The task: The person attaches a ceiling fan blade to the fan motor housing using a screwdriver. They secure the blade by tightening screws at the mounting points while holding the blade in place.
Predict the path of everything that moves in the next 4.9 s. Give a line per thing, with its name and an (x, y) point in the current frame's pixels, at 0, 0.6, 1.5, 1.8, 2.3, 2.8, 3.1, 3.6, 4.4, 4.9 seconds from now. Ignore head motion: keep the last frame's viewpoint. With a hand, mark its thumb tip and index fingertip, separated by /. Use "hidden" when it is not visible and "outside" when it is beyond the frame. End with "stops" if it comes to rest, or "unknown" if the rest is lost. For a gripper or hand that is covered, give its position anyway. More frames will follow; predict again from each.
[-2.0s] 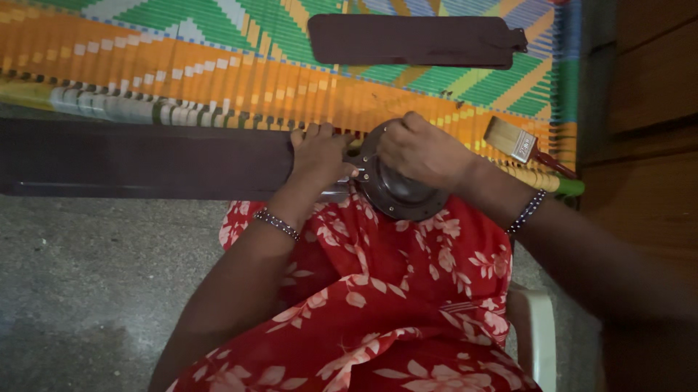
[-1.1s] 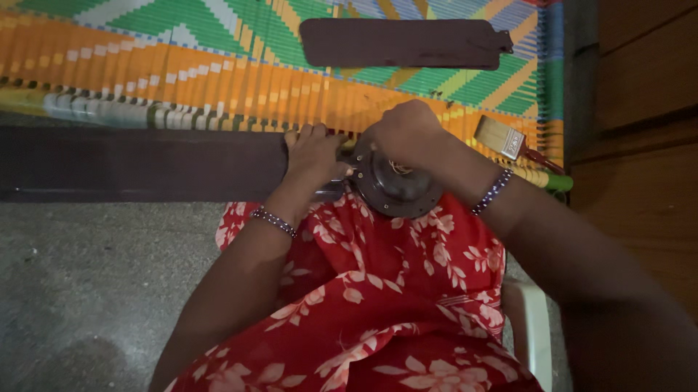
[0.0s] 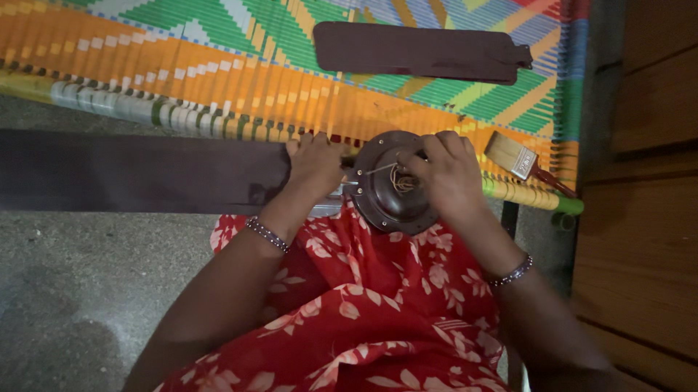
black-handled screwdriver: (399, 163) (392, 163) hidden hidden hidden (431, 140) (404, 159) (393, 155) (389, 160) hidden
left hand: (346, 177)/(349, 150) (347, 176)/(352, 147) (355, 183)/(355, 146) (352, 189)/(356, 151) (353, 187)/(357, 156) (352, 141)/(364, 121) (372, 157)/(378, 148) (366, 159)/(376, 153) (369, 159)/(382, 151) (370, 165)/(368, 156)
right hand: (418, 169)/(400, 155) (410, 167)/(393, 156) (398, 173)/(382, 161) (393, 158)/(388, 149) (397, 166)/(400, 158) (452, 163)/(446, 137) (414, 171)/(424, 154) (391, 165)/(400, 148) (394, 170)/(388, 152) (384, 171)/(380, 162)

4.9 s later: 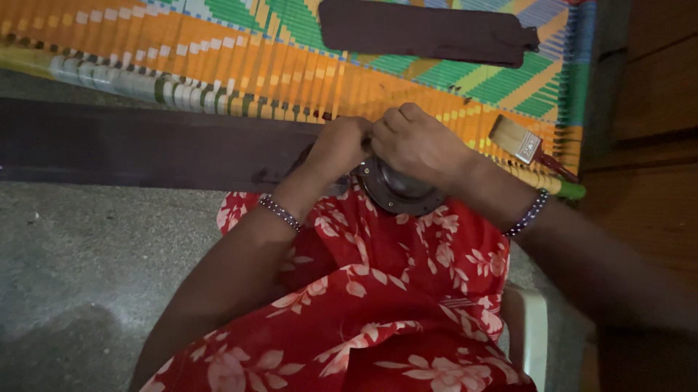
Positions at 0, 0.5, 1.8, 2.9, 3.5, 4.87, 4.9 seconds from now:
black-handled screwdriver: hidden hidden (449, 126) (451, 123) (416, 136) (399, 131) (399, 131)
round brown fan motor housing: (406, 168) (406, 168) (405, 154) stops
long brown fan blade: (155, 148) (155, 148) (166, 131) (176, 127) (166, 131) (158, 134) (158, 134)
left hand: (374, 146)/(372, 137) (369, 145)/(374, 135) (349, 159)/(367, 156) (353, 151)/(368, 154) (350, 134)/(356, 129) (328, 128)/(339, 107) (326, 126)/(337, 104)
right hand: (389, 150)/(386, 141) (391, 152)/(392, 144) (465, 135)/(466, 119) (462, 133)/(466, 117) (436, 142)/(433, 126) (419, 135)/(404, 126) (419, 135)/(404, 126)

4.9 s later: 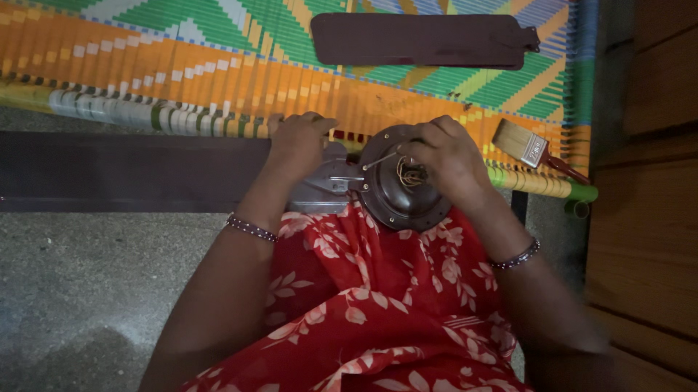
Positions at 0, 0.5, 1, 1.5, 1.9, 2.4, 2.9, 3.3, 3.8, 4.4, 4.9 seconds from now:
black-handled screwdriver: (397, 154) (395, 154) (388, 156) (403, 144) (415, 134) (431, 121) (456, 125) (436, 129) (429, 138) (425, 140) (417, 143)
round brown fan motor housing: (405, 177) (405, 177) (405, 177) (405, 177) (405, 177) (400, 171) (392, 167) (396, 166) (393, 170) (389, 173) (383, 177)
long brown fan blade: (153, 174) (154, 174) (154, 171) (161, 170) (160, 168) (148, 163) (140, 161) (148, 147) (142, 125) (143, 98) (152, 70)
left hand: (324, 147)/(335, 125) (328, 159)/(344, 142) (337, 159)/(344, 139) (338, 160)/(342, 137) (337, 157)/(340, 135) (345, 178)/(348, 142) (340, 182)/(338, 156) (333, 182)/(337, 157) (335, 165)/(338, 150) (329, 159)/(340, 141) (325, 154)/(341, 131)
right hand: (418, 157)/(402, 149) (420, 156)/(399, 150) (417, 163)/(392, 152) (405, 165)/(388, 155) (404, 163)/(400, 153) (441, 130)/(444, 118) (442, 138)/(447, 132) (431, 141)/(434, 137) (426, 149)/(424, 139) (421, 150)/(420, 138) (416, 151)/(417, 146)

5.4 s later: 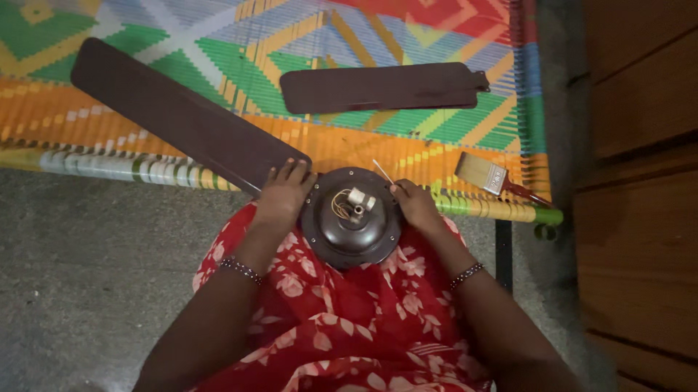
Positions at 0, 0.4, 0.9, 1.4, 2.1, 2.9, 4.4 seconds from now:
black-handled screwdriver: (392, 182) (388, 187) (391, 194) (392, 201) (405, 177) (398, 183) (426, 174)
long brown fan blade: (191, 120) (206, 115) (215, 113) (210, 109) (186, 121) (169, 120) (180, 121)
left hand: (301, 191)/(314, 170) (299, 193)/(316, 173) (303, 195)/(315, 175) (302, 193)/(317, 178) (302, 189)/(315, 173) (307, 193)/(315, 177) (318, 202)/(339, 176)
right hand: (393, 187)/(394, 187) (392, 195)/(389, 198) (394, 201)/(393, 208) (392, 213)/(388, 206) (403, 186)/(397, 183) (398, 193)/(392, 189) (424, 186)/(419, 174)

